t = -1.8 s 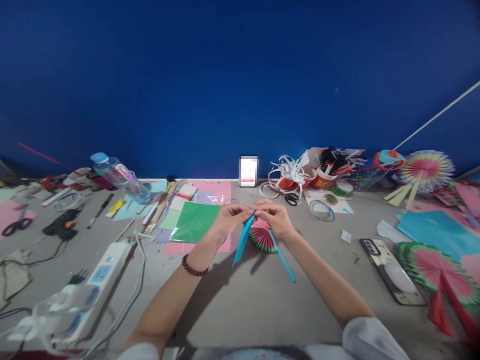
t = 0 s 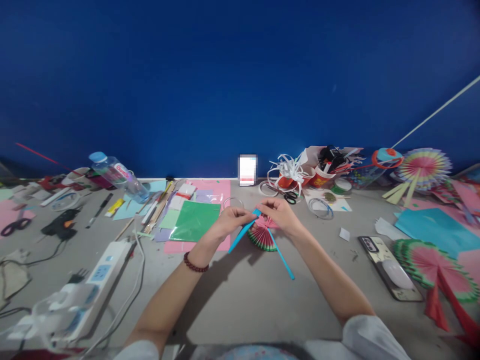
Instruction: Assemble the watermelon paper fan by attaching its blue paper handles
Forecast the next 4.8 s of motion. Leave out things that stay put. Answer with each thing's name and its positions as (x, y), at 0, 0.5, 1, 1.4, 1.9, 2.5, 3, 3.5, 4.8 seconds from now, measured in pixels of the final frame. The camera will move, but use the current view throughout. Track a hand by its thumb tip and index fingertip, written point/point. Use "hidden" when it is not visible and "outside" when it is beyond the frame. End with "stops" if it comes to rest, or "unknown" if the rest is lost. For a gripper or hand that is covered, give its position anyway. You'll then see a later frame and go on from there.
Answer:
folded blue paper strip: (244, 230) (245, 228) (244, 227) (250, 216) (243, 204) (244, 211) stops
left hand: (259, 215)/(257, 222) (258, 216)/(256, 225) (257, 215)/(255, 224) (258, 219)/(256, 224) (240, 206)/(240, 201) (242, 199)/(238, 203) (240, 196)/(237, 200) (239, 197)/(238, 200) (244, 199)/(246, 196)
right hand: (255, 205)/(258, 211) (257, 203)/(260, 209) (257, 204)/(259, 209) (255, 209)/(257, 214) (262, 200)/(263, 203) (248, 222)/(241, 223) (246, 218)/(238, 225) (243, 220)/(241, 230) (243, 221)/(239, 230)

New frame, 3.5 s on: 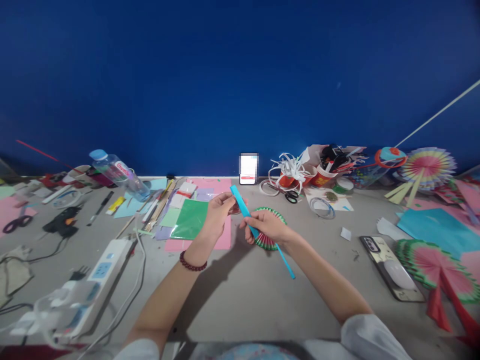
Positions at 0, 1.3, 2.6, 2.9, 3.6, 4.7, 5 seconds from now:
folded blue paper strip: (245, 211) (244, 212) (245, 231) (245, 231) (246, 226) (250, 214) (254, 208)
left hand: (240, 195)/(239, 199) (245, 198)/(247, 195) (256, 211)/(259, 217) (262, 216)/(260, 218) stops
right hand: (244, 219)/(242, 228) (243, 220)/(240, 229) (253, 208)/(252, 211) (256, 204)/(260, 214) (255, 206)/(256, 214) (252, 207)/(255, 216) (256, 201)/(263, 212)

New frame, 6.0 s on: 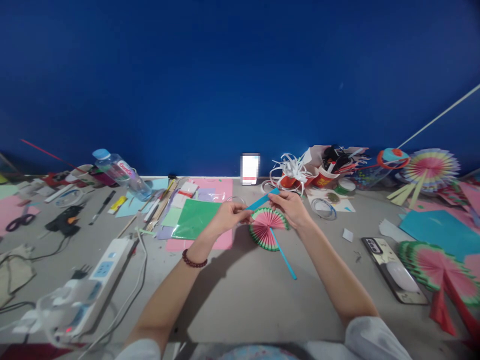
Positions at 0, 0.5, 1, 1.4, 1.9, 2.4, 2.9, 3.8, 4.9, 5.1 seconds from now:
folded blue paper strip: (259, 202) (252, 198) (253, 198) (258, 209) (255, 216) (241, 229) (245, 219) (246, 221) (243, 226) (243, 229)
left hand: (256, 212)/(253, 217) (240, 196)/(239, 196) (237, 197)/(239, 194) (243, 214)/(245, 212) (251, 218)/(259, 217) (259, 220)/(261, 222) (258, 216)/(257, 215) (259, 214)/(256, 216) (261, 215)/(254, 219) (262, 215)/(257, 222)
right hand: (267, 195)/(269, 201) (271, 198)/(273, 197) (275, 198)/(277, 197) (274, 206)/(276, 205) (266, 212)/(268, 213) (262, 217)/(261, 219) (262, 217)/(260, 206) (259, 209)/(259, 209) (256, 210)/(255, 209) (257, 209)/(260, 215)

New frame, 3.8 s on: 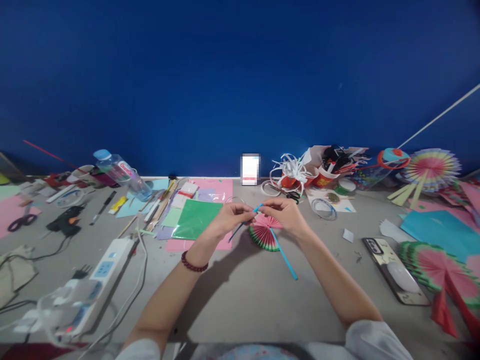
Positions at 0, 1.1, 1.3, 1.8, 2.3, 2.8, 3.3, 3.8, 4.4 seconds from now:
folded blue paper strip: (246, 221) (243, 226) (243, 229) (246, 224) (248, 226) (247, 224) (254, 216) (257, 213) (257, 213)
right hand: (258, 209)/(259, 209) (256, 210)/(255, 209) (256, 209)/(260, 215) (260, 205)/(269, 212) (260, 205)/(268, 213) (259, 205)/(266, 212) (255, 214)/(256, 217) (261, 207)/(263, 211) (259, 208)/(263, 211)

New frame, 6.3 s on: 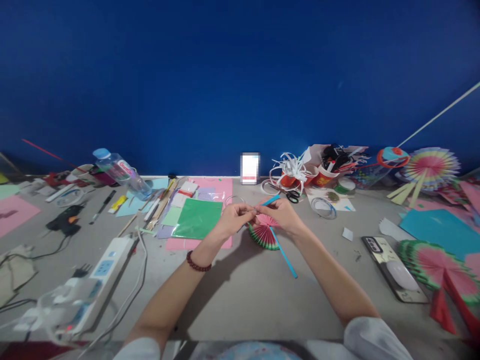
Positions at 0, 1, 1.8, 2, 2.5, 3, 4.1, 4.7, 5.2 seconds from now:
folded blue paper strip: (259, 208) (262, 207) (261, 206) (261, 207) (265, 204) (266, 204) (270, 199) (269, 195) (266, 198)
left hand: (261, 211)/(258, 217) (261, 210)/(262, 221) (261, 211)/(258, 220) (260, 211)/(259, 219) (261, 212)/(259, 223) (261, 211)/(259, 223) (263, 215)/(260, 224) (266, 218)/(262, 222) (265, 216)/(265, 225)
right hand: (256, 208)/(256, 210) (258, 204)/(263, 210) (255, 210)/(256, 213) (254, 208)/(256, 213) (257, 205)/(264, 212) (258, 203)/(264, 210) stops

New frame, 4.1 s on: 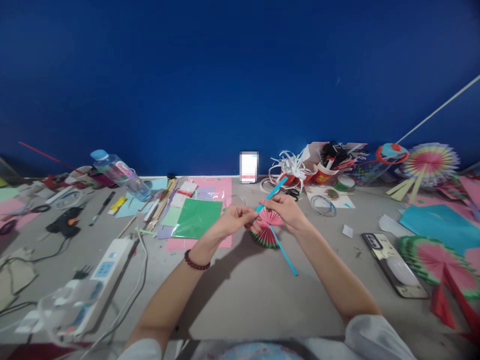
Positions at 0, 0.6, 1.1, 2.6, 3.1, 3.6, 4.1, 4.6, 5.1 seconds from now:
folded blue paper strip: (269, 197) (268, 194) (265, 196) (272, 193) (259, 200) (252, 213) (245, 206) (239, 205) (235, 197)
left hand: (262, 213)/(260, 223) (265, 217)/(262, 220) (265, 214)/(264, 223) (261, 212)/(261, 217) (260, 215)/(256, 228) (252, 202)/(247, 205) (241, 193)/(237, 197) (229, 187)/(229, 192) (227, 184)/(229, 187)
right hand: (259, 201)/(264, 207) (262, 197)/(260, 202) (260, 199)/(257, 204) (255, 204)/(258, 209) (257, 205)/(257, 213) (251, 218)/(248, 230) (245, 215)/(240, 224) (243, 219)/(239, 227) (245, 213)/(241, 212)

